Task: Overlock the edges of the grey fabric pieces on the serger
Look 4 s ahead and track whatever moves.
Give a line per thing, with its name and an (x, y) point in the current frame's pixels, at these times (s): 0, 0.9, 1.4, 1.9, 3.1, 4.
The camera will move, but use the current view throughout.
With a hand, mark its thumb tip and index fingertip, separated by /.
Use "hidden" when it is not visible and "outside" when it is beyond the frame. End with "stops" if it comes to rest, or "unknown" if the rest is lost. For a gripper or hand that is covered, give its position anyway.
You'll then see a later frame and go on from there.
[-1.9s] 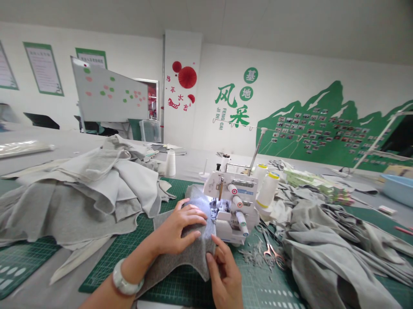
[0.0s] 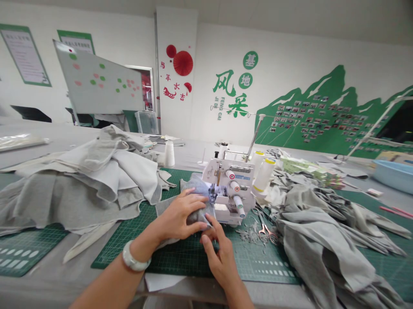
grey fabric piece: (186, 215) (186, 207) (183, 205) (182, 205) (182, 216) (191, 250)
left hand: (206, 227)/(210, 211) (199, 215)/(212, 209) (198, 214)/(211, 207) (196, 211)/(208, 203) (159, 249)/(175, 234) (155, 242)/(158, 245)
right hand: (206, 236)/(206, 216) (205, 236)/(207, 215) (204, 238)/(208, 215) (204, 239)/(208, 215) (199, 247)/(206, 217) (216, 235)/(215, 218)

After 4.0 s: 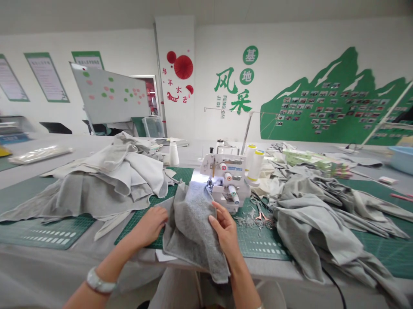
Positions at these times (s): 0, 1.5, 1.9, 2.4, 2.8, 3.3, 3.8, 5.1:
grey fabric piece: (191, 230) (184, 234) (185, 234) (185, 238) (180, 244) (179, 248) (180, 244) (182, 241)
left hand: (162, 225)/(165, 227) (215, 160)/(215, 161) (212, 158)/(214, 161) (201, 163)/(202, 165) (201, 199)/(207, 196) (202, 203)/(210, 198) (201, 203)/(205, 195) unknown
right hand: (210, 217)/(210, 204) (210, 214)/(209, 203) (210, 214)/(209, 203) (210, 215)/(209, 204) (203, 225)/(196, 219) (204, 224)/(200, 226) (205, 224)/(202, 228) (204, 222)/(202, 230)

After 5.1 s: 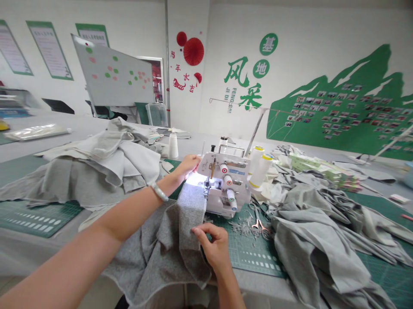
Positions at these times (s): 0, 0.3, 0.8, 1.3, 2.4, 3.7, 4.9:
grey fabric piece: (169, 247) (166, 247) (170, 243) (170, 244) (169, 241) (168, 247) (165, 239)
right hand: (196, 229)/(192, 236) (195, 229)/(191, 228) (200, 225)/(207, 231) (202, 224)/(201, 223) (200, 224)/(197, 221) (197, 224)/(193, 219) (197, 224)/(193, 220)

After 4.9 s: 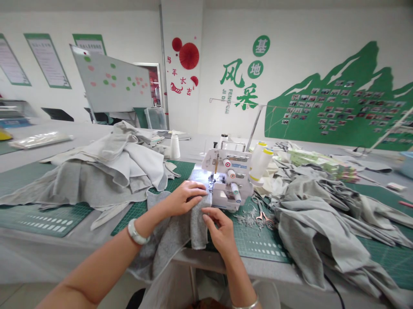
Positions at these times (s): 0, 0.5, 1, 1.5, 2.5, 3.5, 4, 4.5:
grey fabric piece: (176, 230) (172, 229) (169, 226) (169, 227) (169, 227) (168, 225) (164, 224) (163, 223)
left hand: (201, 198)/(209, 196) (199, 195)/(208, 198) (202, 198)/(210, 196) (202, 197)/(210, 195) (203, 198)/(211, 197) (197, 192)/(204, 195) (193, 195)/(205, 197) (196, 192)/(206, 191)
right hand: (204, 216)/(201, 213) (204, 216)/(201, 212) (205, 215)/(202, 211) (206, 215)/(203, 212) (208, 213)/(207, 204) (200, 218)/(205, 200) stops

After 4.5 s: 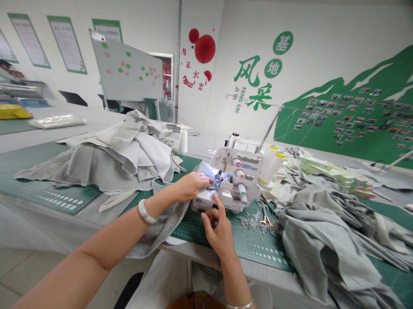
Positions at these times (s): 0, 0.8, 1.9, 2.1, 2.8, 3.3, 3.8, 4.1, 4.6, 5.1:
grey fabric piece: (168, 215) (165, 214) (182, 213) (186, 217) (190, 223) (191, 223) (190, 224) (190, 225) (186, 226) (188, 228)
left hand: (203, 188)/(213, 189) (204, 195)/(206, 193) (196, 255)/(205, 240) (202, 266)/(213, 253) (222, 150)/(218, 154) (228, 154)/(228, 155) (226, 146)/(225, 150) (208, 167)/(208, 168) (211, 199)/(219, 195) (211, 205)/(220, 193)
right hand: (205, 215)/(213, 196) (204, 215)/(213, 196) (210, 218)/(209, 200) (215, 216)/(209, 205) (216, 211)/(213, 207) (215, 211)/(211, 208) (215, 211)/(212, 208) (213, 212)/(211, 209) (200, 227)/(195, 227) (207, 220)/(211, 222)

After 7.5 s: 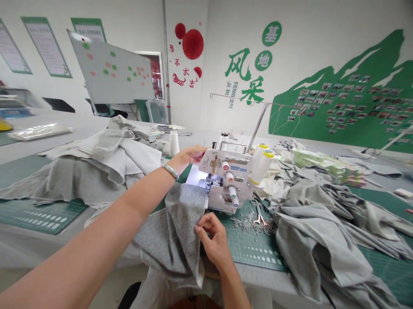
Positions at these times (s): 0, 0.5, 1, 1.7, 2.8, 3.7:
grey fabric piece: (174, 233) (176, 232) (178, 236) (177, 239) (175, 241) (176, 245)
left hand: (219, 150)/(214, 156) (207, 151)/(205, 158) (200, 204)/(207, 199) (199, 203)/(207, 199) stops

